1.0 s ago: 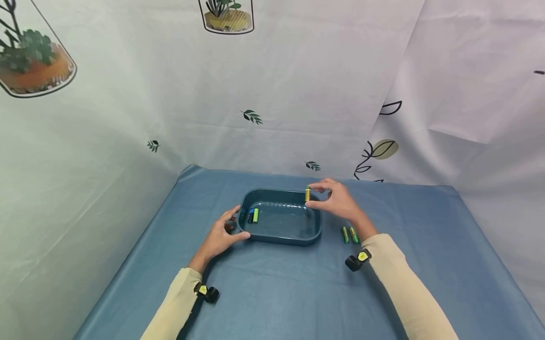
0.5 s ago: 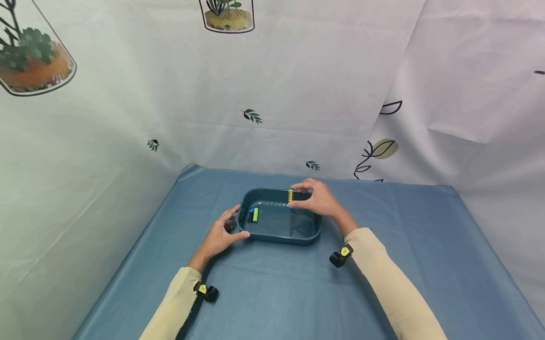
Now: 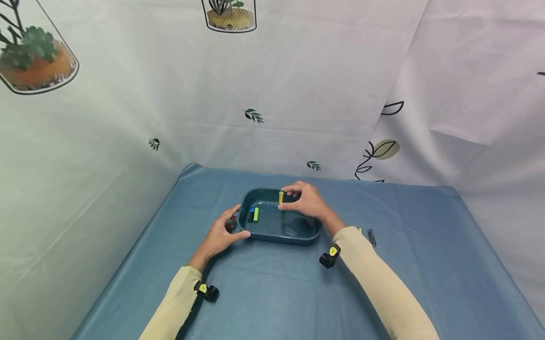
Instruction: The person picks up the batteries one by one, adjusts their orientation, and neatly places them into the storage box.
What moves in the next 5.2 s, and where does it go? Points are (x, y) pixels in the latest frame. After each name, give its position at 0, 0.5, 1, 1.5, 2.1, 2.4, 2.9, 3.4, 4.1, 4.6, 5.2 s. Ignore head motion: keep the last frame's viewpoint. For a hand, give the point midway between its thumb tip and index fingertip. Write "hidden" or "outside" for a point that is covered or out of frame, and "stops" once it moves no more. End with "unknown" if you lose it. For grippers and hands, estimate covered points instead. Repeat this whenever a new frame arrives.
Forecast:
yellow battery: (281, 198) (271, 203) (265, 205) (264, 208) (261, 211) (261, 211) (260, 213) stops
right hand: (276, 199) (266, 205) (260, 206) (259, 210) (256, 212) (256, 213) (254, 215) (254, 217) (254, 212) (265, 199) (319, 191)

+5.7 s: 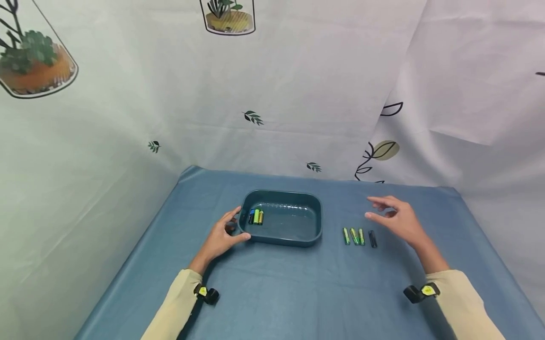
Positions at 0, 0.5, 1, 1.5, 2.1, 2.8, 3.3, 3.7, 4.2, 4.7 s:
black and blue battery: (372, 239) (372, 239) (372, 239) (373, 238) (373, 238) (374, 233) (369, 223) (356, 214) (339, 205) (323, 201)
right hand: (366, 208) (377, 227) (376, 235) (372, 239) (370, 241) (374, 235) (367, 225) (354, 217) (337, 207) (321, 203)

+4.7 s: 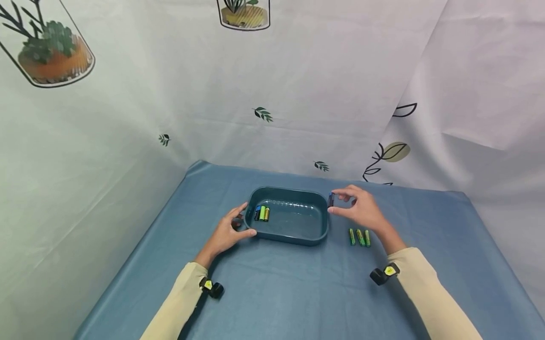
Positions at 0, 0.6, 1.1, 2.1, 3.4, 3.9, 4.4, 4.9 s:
black and blue battery: (331, 200) (306, 198) (290, 198) (284, 199) (274, 208) (271, 209) stops
right hand: (328, 202) (302, 200) (287, 200) (279, 202) (268, 210) (264, 212) stops

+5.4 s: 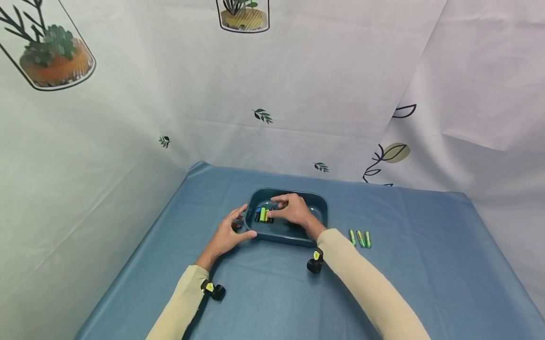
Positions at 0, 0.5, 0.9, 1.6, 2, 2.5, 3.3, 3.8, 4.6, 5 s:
green and yellow battery: (368, 239) (368, 239) (368, 239) (368, 239) (368, 239) (368, 239) (367, 239) (368, 240) (370, 234) (367, 224)
right hand: (265, 209) (282, 197) (316, 195) (358, 211) (364, 223) (365, 232) (366, 241) (366, 242) (368, 237) (365, 227)

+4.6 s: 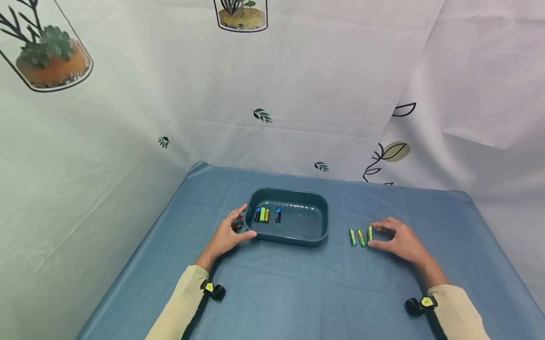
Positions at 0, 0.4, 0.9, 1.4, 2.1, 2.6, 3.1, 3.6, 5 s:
green and yellow battery: (370, 233) (367, 223) (357, 213) (341, 203) (317, 196) (301, 197) (288, 198) (280, 199) (270, 208)
right hand: (368, 237) (365, 226) (355, 216) (339, 206) (313, 199) (296, 200) (283, 200) (276, 201) (266, 210)

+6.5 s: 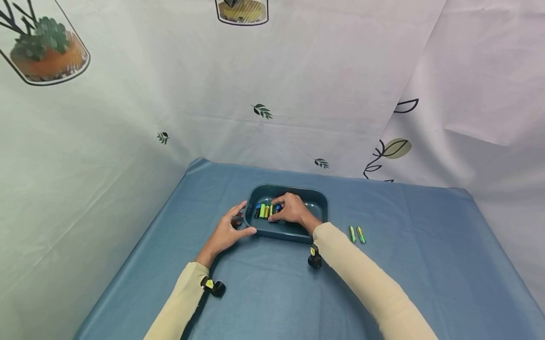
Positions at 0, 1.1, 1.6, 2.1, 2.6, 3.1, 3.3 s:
right hand: (265, 213) (276, 199) (322, 188) (352, 202) (364, 222) (363, 232) (362, 234)

